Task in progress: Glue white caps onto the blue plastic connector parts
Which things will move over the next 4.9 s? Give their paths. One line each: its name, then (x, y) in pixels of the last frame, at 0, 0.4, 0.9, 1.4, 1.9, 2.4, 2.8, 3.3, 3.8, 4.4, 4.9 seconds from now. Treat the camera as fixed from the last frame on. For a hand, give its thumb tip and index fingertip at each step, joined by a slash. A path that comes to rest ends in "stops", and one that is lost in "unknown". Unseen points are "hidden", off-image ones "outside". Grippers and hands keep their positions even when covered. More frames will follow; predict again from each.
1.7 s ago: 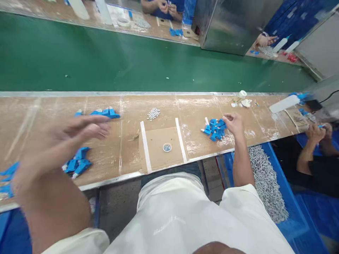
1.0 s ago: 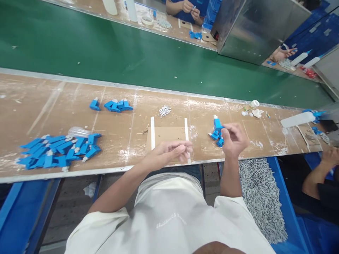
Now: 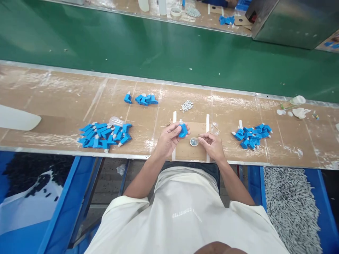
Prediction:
blue plastic connector with white tip: (183, 131) (181, 136) (177, 132) (178, 136) (178, 136) (186, 137) (193, 142) (193, 142) (193, 142) (191, 142) (178, 137)
left hand: (183, 126)/(184, 127) (181, 131)/(180, 130) (177, 127)/(178, 126) (178, 131)/(178, 130) (181, 134)/(179, 131) (187, 135)/(187, 133) (193, 140)/(194, 141) (192, 139)/(194, 140) (192, 139)/(194, 140) (191, 140)/(192, 141) (179, 134)/(178, 134)
right hand: (196, 138)/(196, 138) (191, 140)/(192, 139) (193, 139)/(193, 136) (192, 140)/(190, 140) (196, 142)/(191, 144) (207, 133)/(203, 134) (211, 134)/(207, 135) (208, 136)/(203, 136) (206, 138)/(200, 137) (203, 140)/(197, 138) (198, 137)/(193, 136)

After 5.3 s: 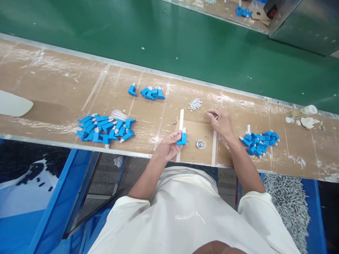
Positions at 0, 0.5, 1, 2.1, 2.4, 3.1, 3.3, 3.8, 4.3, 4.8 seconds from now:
blue plastic connector with white tip: (183, 138) (185, 138) (184, 138) (193, 141) (192, 140) (191, 140) (191, 140) (195, 146) stops
small white cap: hidden hidden (200, 116) (210, 136) (209, 135) (211, 141) (209, 142) (200, 147) (199, 145) hidden
left hand: (184, 135)/(183, 133) (184, 135)/(184, 134) (184, 135)/(185, 133) (193, 138)/(193, 135) (192, 137)/(192, 135) (191, 136)/(191, 134) (191, 137)/(191, 135) (194, 142)/(194, 138) stops
right hand: (207, 114)/(205, 114) (193, 110)/(191, 114) (197, 118)/(199, 116) (213, 135)/(211, 134) (209, 135)/(209, 132) (214, 138)/(212, 136) (212, 141)/(210, 138) (203, 145)/(200, 143) (200, 144)/(198, 142) (196, 143)/(197, 143)

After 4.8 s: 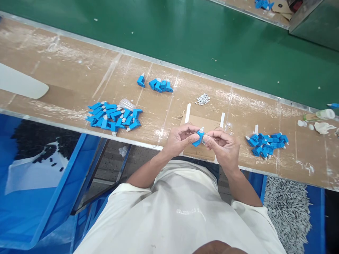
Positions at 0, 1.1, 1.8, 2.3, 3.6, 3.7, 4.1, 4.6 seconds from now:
blue plastic connector with white tip: (199, 138) (202, 139) (202, 141) (196, 141) (141, 86) stops
left hand: (201, 138)/(200, 132) (204, 137)/(203, 136) (206, 139)/(203, 139) (196, 141)/(199, 142) unknown
right hand: (202, 137)/(203, 137) (207, 140)/(206, 134) (206, 141)/(205, 134) (208, 143)/(198, 133) (216, 153)/(208, 150) (222, 157)/(212, 153) (244, 168)/(239, 172) (248, 151)/(248, 153)

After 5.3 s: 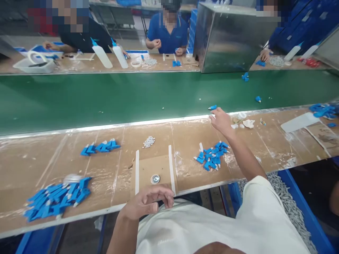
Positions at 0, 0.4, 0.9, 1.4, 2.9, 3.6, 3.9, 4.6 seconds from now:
blue plastic connector with white tip: (213, 108) (203, 106) (151, 175) (122, 191) (177, 185) (184, 176) (145, 173) (121, 174)
left hand: (156, 209)/(174, 197) (156, 190)/(169, 187) (160, 169)/(166, 159) (138, 176)/(148, 167) (174, 177)/(167, 168) (178, 171)/(171, 165) (144, 166)/(140, 164) (130, 165)/(131, 165)
right hand: (210, 118)/(210, 115) (203, 109)/(202, 109) (164, 169)/(158, 163) (144, 192)/(143, 180) (168, 192)/(175, 173) (170, 188)/(176, 167) (191, 174)/(192, 162) (153, 171)/(154, 170)

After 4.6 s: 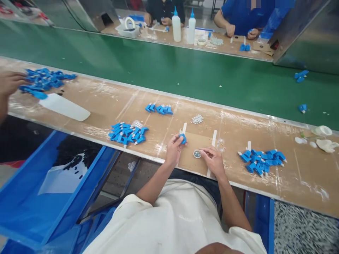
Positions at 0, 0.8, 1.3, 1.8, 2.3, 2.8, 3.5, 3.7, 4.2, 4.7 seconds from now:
blue plastic connector with white tip: (183, 139) (181, 140) (189, 147) (191, 150) (190, 150) (188, 150) (180, 148) stops
thin wooden glue stick: (200, 150) (202, 150) (204, 149) (201, 149) (199, 149) (197, 149) (208, 145) (223, 141) hidden hidden
left hand: (185, 135)/(181, 136) (183, 136)/(183, 136) (191, 144)/(192, 148) (192, 147)/(195, 154) (192, 147)/(195, 153) (189, 147)/(193, 153) (181, 146)/(182, 146) stops
right hand: (199, 150)/(198, 150) (198, 153)/(193, 156) (209, 147)/(207, 148) (208, 149)/(204, 149) (204, 150)/(199, 150) (205, 150)/(200, 149) (209, 149)/(205, 144) (224, 142)/(221, 142) (201, 122)/(198, 123) (190, 122)/(191, 125)

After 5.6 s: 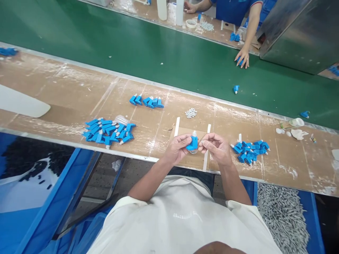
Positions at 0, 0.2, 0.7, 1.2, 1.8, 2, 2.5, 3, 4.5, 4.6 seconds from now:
blue plastic connector with white tip: (193, 143) (194, 144) (194, 144) (193, 144) (193, 145) (183, 135) (142, 105) stops
blue plastic connector with white tip: (236, 89) (236, 89) (236, 89) (236, 89) (236, 89) (236, 89) (236, 89) (211, 80) (175, 137) (175, 136)
left hand: (193, 138)/(194, 139) (194, 139)/(195, 140) (194, 140)/(195, 140) (194, 141)/(195, 141) (196, 144)/(196, 146) (185, 131)/(183, 133) (161, 120)/(159, 117) (165, 125)/(166, 125) (181, 136)/(183, 140) (180, 135)/(183, 140)
right hand: (203, 142)/(201, 143) (202, 143)/(200, 143) (197, 143)/(199, 142) (196, 143)/(199, 143) (198, 146)/(196, 140) (197, 142)/(193, 133) (201, 124)/(202, 123) (208, 84)/(213, 82) (193, 146)/(194, 143) (193, 145)/(193, 143)

